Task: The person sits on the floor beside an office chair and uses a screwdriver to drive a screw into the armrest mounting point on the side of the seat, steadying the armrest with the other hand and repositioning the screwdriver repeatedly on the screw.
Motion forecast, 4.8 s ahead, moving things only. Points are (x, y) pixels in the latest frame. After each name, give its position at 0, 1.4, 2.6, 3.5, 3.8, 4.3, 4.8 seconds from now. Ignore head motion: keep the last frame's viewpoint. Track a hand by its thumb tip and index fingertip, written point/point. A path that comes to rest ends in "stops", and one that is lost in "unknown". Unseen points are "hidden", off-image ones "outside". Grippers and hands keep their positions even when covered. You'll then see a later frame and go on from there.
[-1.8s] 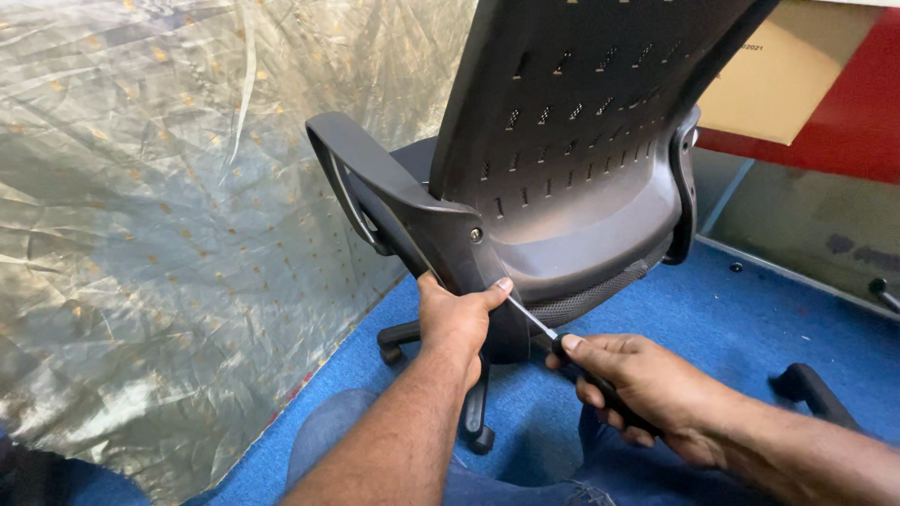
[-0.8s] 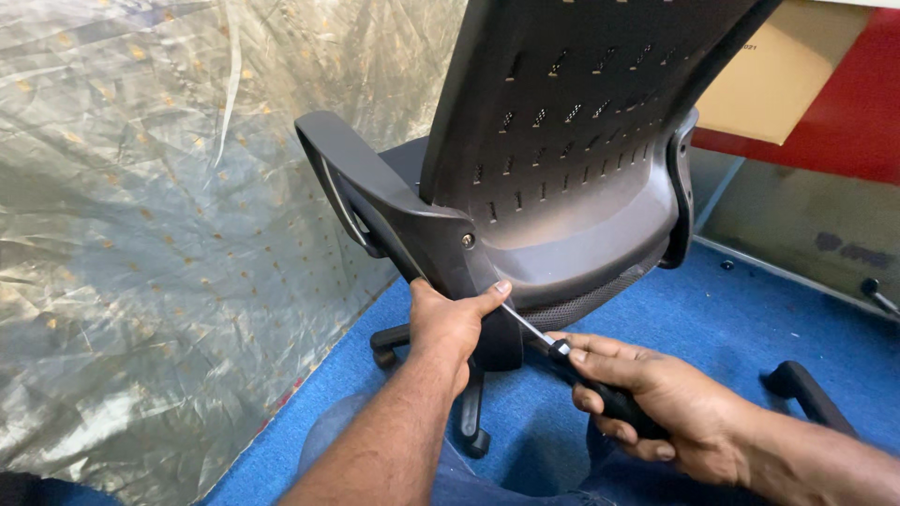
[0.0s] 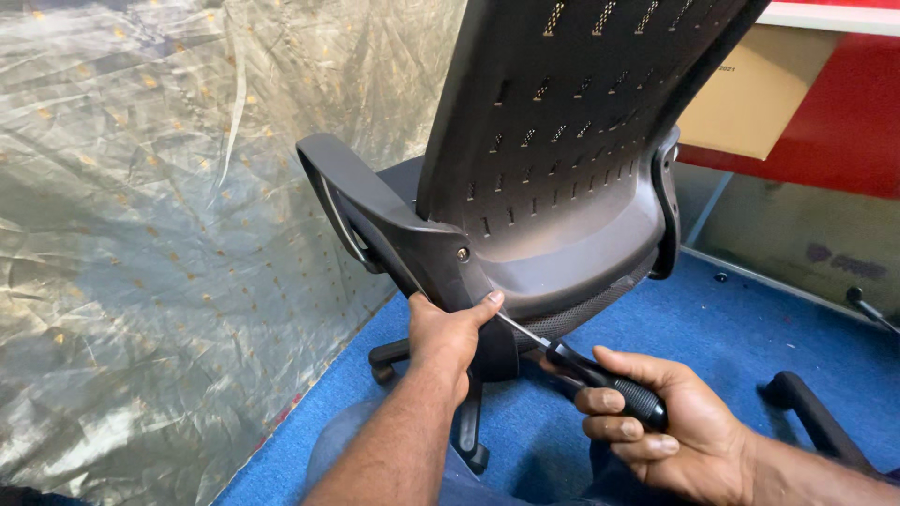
black-handled screwdriver: (579, 367) (572, 371) (581, 368) (599, 371) (605, 367) (598, 382) (605, 374)
left hand: (501, 299)/(452, 289) (505, 302)/(451, 293) (501, 299)/(456, 291) (518, 300)/(465, 293) stops
right hand: (606, 348)/(556, 367) (578, 401)/(567, 359) (598, 393)/(599, 413) (629, 383)/(630, 417) (696, 348)/(639, 426) (643, 392)/(631, 425) (652, 359)/(604, 387)

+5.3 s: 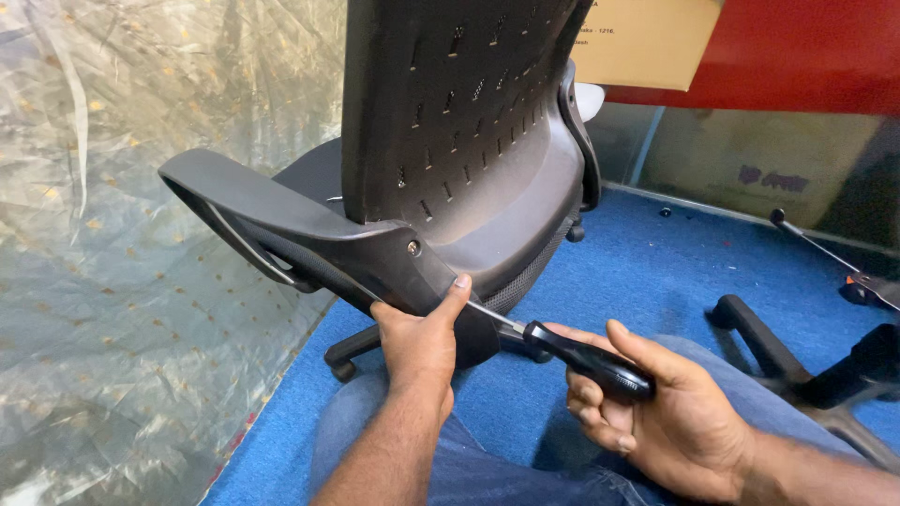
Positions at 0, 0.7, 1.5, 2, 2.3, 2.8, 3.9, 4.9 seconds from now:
right hand: (613, 319)/(539, 329) (630, 317)/(554, 331) (602, 330)/(543, 364) (641, 299)/(613, 376) (591, 334)/(557, 360) (607, 311)/(591, 396) (575, 355)/(540, 347) (588, 337)/(566, 381)

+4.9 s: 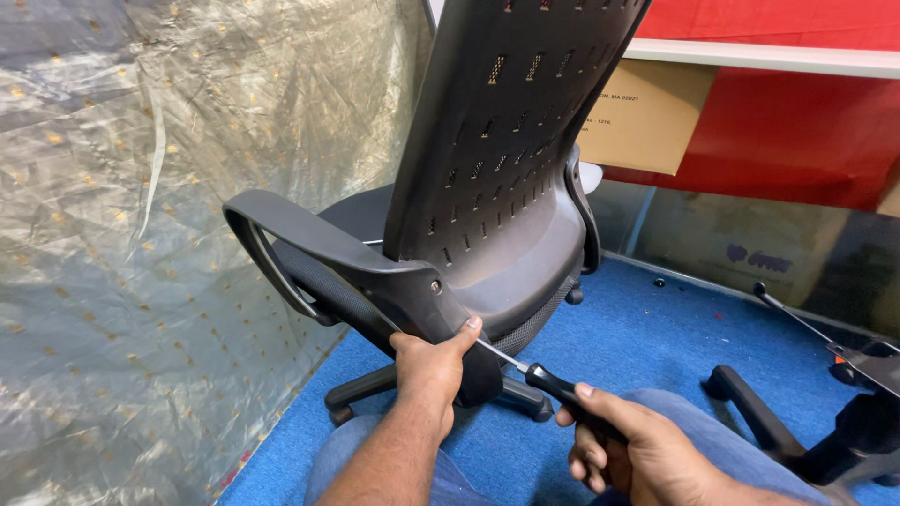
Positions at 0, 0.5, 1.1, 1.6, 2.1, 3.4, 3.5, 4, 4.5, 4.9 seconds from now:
black-handled screwdriver: (554, 385) (560, 368) (566, 350) (557, 367) (562, 369) (549, 377) (548, 376) (552, 376) (564, 353) (555, 367)
right hand: (583, 381)/(563, 423) (604, 338)/(545, 385) (584, 328)/(572, 364) (570, 362)/(566, 375) (561, 353)/(541, 354) (541, 390)/(521, 354) (547, 376)/(530, 355) (548, 371)/(532, 363) (598, 328)/(540, 333) (570, 368)/(545, 341)

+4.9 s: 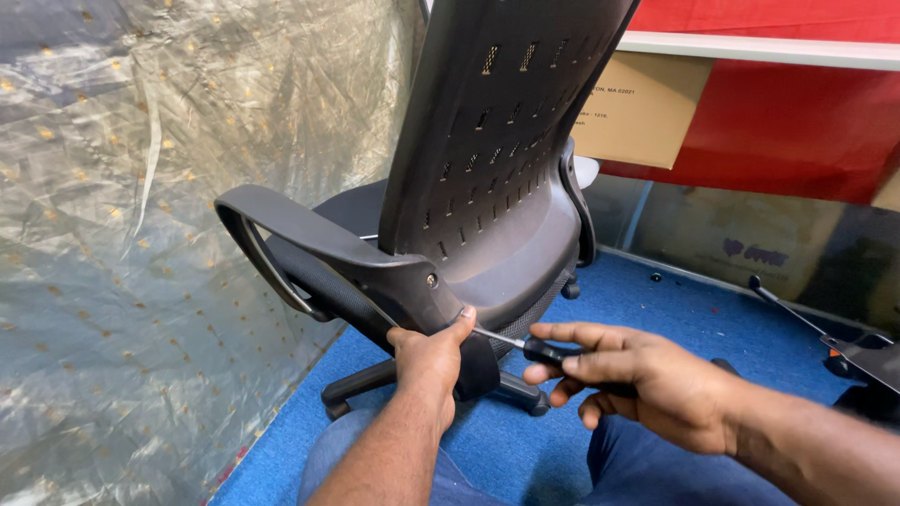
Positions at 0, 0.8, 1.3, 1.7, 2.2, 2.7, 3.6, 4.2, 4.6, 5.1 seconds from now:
right hand: (566, 357)/(541, 331) (556, 365)/(537, 355) (572, 336)/(549, 351) (558, 360)/(539, 352) (553, 372)/(540, 356) (552, 379)/(534, 349) (549, 347)/(541, 369) (543, 362)/(538, 374) (543, 354)/(536, 362) (538, 360)/(532, 364)

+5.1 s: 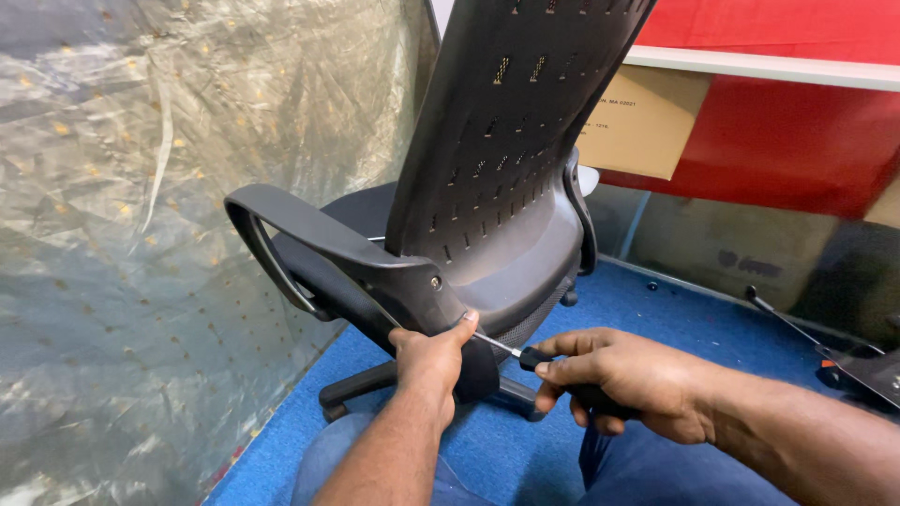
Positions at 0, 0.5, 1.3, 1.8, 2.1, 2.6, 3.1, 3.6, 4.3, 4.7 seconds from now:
black-handled screwdriver: (543, 364) (545, 366) (543, 359) (544, 360) (545, 365) (541, 366) (547, 363) (543, 363) (537, 365) (554, 347)
right hand: (536, 366)/(530, 370) (544, 386)/(528, 356) (543, 359)/(530, 341) (544, 356)/(528, 342) (544, 360)/(534, 344) (539, 360)/(528, 344) (547, 349)/(533, 341) (538, 386)/(513, 341) (534, 375)/(518, 351) (577, 323)/(548, 343)

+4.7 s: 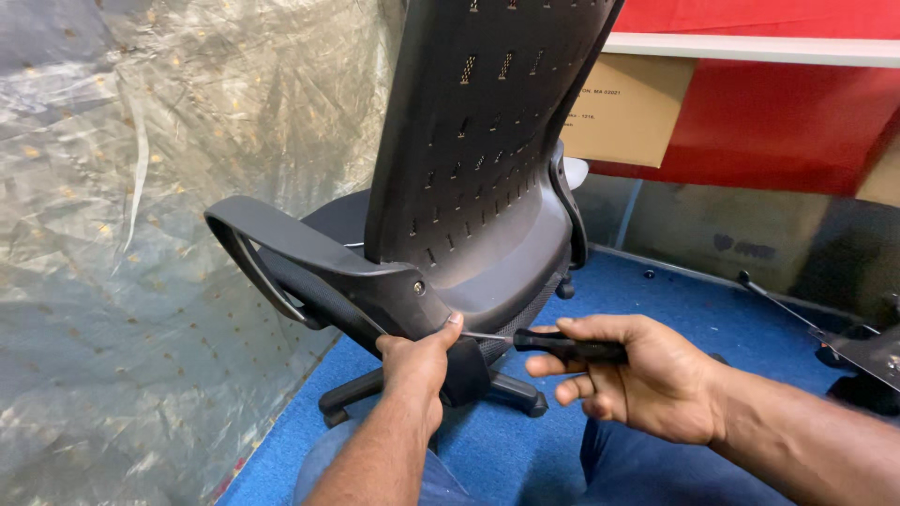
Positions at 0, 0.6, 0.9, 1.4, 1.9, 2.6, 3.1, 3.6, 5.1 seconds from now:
black-handled screwdriver: (543, 342) (540, 369) (538, 366) (537, 379) (542, 371) (540, 359) (544, 347) (534, 367) (522, 366)
left hand: (459, 317)/(405, 332) (463, 323)/(406, 330) (457, 330)/(412, 331) (458, 340)/(417, 331) (456, 328)/(411, 328) (453, 323)/(406, 328) (459, 319)/(408, 333) (449, 325)/(419, 332) (450, 319)/(387, 333)
right hand: (564, 316)/(537, 337) (548, 412)/(527, 350) (551, 412)/(532, 353) (552, 382)/(531, 375) (564, 348)/(554, 385) (543, 326)/(514, 344) (567, 339)/(532, 341) (549, 349)/(538, 369) (540, 351)/(545, 382)

